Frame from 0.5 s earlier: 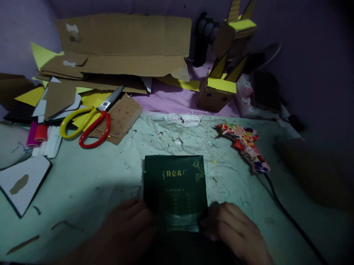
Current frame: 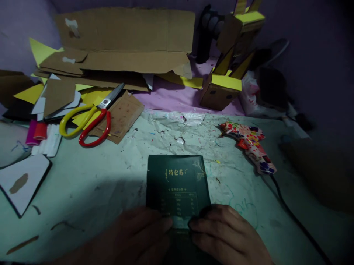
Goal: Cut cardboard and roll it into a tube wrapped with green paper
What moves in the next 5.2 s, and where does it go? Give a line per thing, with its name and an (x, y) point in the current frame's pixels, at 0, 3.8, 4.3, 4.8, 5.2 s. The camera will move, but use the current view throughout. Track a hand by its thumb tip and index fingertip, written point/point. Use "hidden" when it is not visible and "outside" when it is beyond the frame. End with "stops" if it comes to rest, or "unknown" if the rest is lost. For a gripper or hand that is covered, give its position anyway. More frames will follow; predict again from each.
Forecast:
green printed cardboard sheet with brown back: (179, 210) (182, 195) (175, 181) (173, 177) (173, 173)
left hand: (165, 251)/(170, 243) (157, 207)/(167, 204) (140, 222)/(169, 198) (165, 228)/(174, 211) (162, 219)/(168, 221)
right hand: (209, 246)/(193, 240) (207, 216)/(203, 218) (219, 221)/(194, 201) (206, 227)/(192, 219) (202, 224)/(187, 221)

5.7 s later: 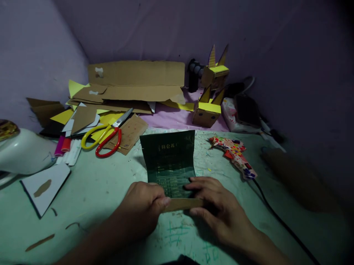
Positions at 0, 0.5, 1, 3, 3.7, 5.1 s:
green printed cardboard sheet with brown back: (171, 175) (171, 176) (169, 170) (178, 165) (176, 162) (175, 169)
left hand: (166, 198)/(158, 213) (156, 185)/(157, 182) (146, 187)/(159, 183) (154, 169)/(147, 172) (153, 169)/(145, 170) (144, 164)/(148, 167)
right hand: (192, 209)/(193, 207) (189, 191)/(189, 173) (189, 172)/(189, 176) (198, 176)/(211, 175) (196, 153)/(202, 166) (211, 160)/(204, 164)

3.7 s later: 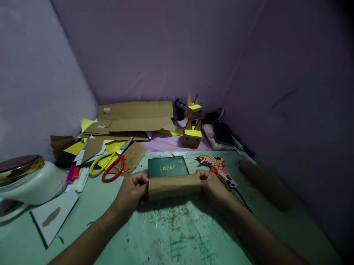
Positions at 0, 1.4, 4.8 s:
green printed cardboard sheet with brown back: (171, 179) (170, 184) (169, 198)
left hand: (154, 185)/(147, 187) (147, 182)/(150, 184) (162, 222)/(164, 205)
right hand: (188, 170)/(193, 181) (195, 173)/(192, 178) (185, 209)/(184, 216)

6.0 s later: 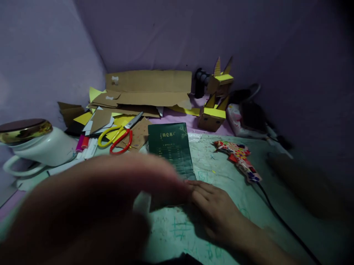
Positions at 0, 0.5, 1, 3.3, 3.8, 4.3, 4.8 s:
green printed cardboard sheet with brown back: (173, 156) (171, 167) (172, 169) (169, 165) (171, 163) (173, 168) (171, 159)
right hand: (196, 209)/(186, 208) (194, 205)/(190, 210) (192, 208)/(189, 210) (189, 165)/(185, 165) (190, 161)/(192, 167) (191, 169)/(196, 172) (186, 157)/(192, 161)

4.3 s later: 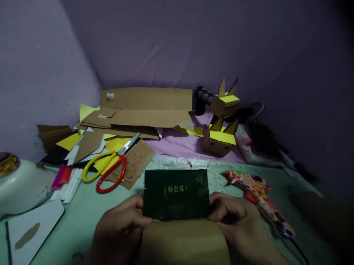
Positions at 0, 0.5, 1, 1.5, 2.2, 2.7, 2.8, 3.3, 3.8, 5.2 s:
green printed cardboard sheet with brown back: (180, 219) (176, 203) (176, 211) (175, 221) (177, 228) (179, 224) (181, 231) (179, 221) (174, 207) (178, 221)
left hand: (149, 218)/(154, 227) (148, 218)/(148, 214) (153, 212)/(146, 213) (161, 211)/(146, 186) (162, 212)/(157, 190) unknown
right hand: (203, 222)/(211, 229) (195, 198)/(203, 205) (199, 216)/(216, 217) (209, 218)/(224, 215) outside/(197, 251) outside outside outside/(184, 252) (189, 240)/(183, 244) (199, 256)/(190, 240)

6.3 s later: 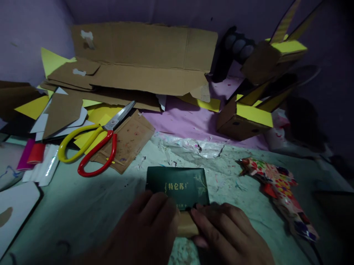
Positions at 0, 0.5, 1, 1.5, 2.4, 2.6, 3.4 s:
green printed cardboard sheet with brown back: (180, 200) (179, 198) (176, 200) (177, 196) (187, 182) (190, 177) (182, 208)
left hand: (163, 217)/(173, 225) (164, 225)/(166, 227) (168, 235)/(179, 215) (166, 215)/(175, 210) (173, 201)/(172, 202) (172, 184)/(173, 188) (155, 164)/(158, 162)
right hand: (199, 231)/(192, 212) (192, 210)/(190, 218) (189, 234)/(181, 213) (183, 217)/(184, 219) (173, 211)/(177, 205) (172, 206)/(175, 201) (241, 234)/(220, 207)

